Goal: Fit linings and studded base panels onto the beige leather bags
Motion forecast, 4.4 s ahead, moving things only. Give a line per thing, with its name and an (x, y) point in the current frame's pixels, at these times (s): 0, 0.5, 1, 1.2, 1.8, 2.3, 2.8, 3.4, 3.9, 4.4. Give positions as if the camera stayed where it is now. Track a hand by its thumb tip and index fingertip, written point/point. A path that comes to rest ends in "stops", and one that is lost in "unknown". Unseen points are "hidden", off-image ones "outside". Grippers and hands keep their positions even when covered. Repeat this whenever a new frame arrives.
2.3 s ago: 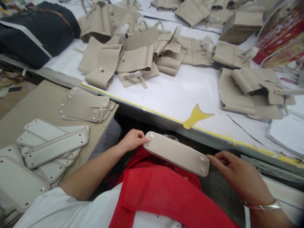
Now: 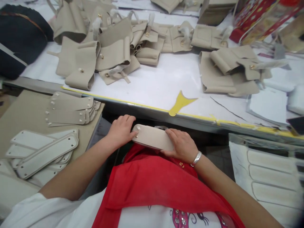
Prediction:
left hand: (138, 130)/(137, 122) (157, 152)/(159, 130) (158, 150)/(157, 129) (157, 150)/(158, 130) (159, 142)/(158, 130) (139, 132)/(141, 126) (148, 132)/(149, 127) (139, 137)/(142, 127) (146, 140)/(145, 126) (141, 140)/(142, 129)
right hand: (162, 150)/(165, 132) (163, 151)/(165, 132) (163, 151)/(166, 132) (163, 150)/(166, 132) (163, 141)/(166, 133) (185, 143)/(181, 139) (157, 133)/(160, 131) (187, 151)/(187, 147) (170, 149)/(177, 138) (182, 151)/(183, 143)

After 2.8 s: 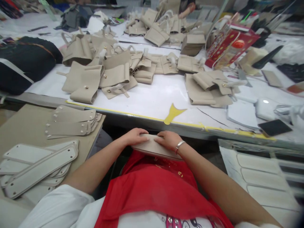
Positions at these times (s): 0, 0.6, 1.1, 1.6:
left hand: (147, 139)/(148, 135) (140, 143)/(142, 135) (146, 147)/(144, 134) (142, 146)/(142, 137)
right hand: (156, 139)/(158, 138) (182, 154)/(182, 151) (168, 153)/(173, 144) (178, 154)/(179, 148)

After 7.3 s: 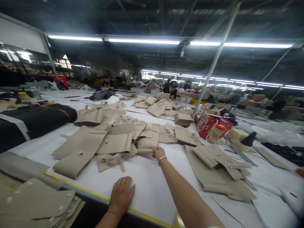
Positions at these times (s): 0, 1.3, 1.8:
beige leather bag body: (147, 146) outside hidden
left hand: (132, 185)/(132, 180) outside unknown
right hand: (154, 145)/(153, 146) outside unknown

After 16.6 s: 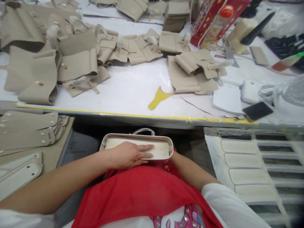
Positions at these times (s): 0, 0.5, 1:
left hand: (147, 163)/(155, 159) (107, 144)/(101, 142) (105, 143)/(103, 147)

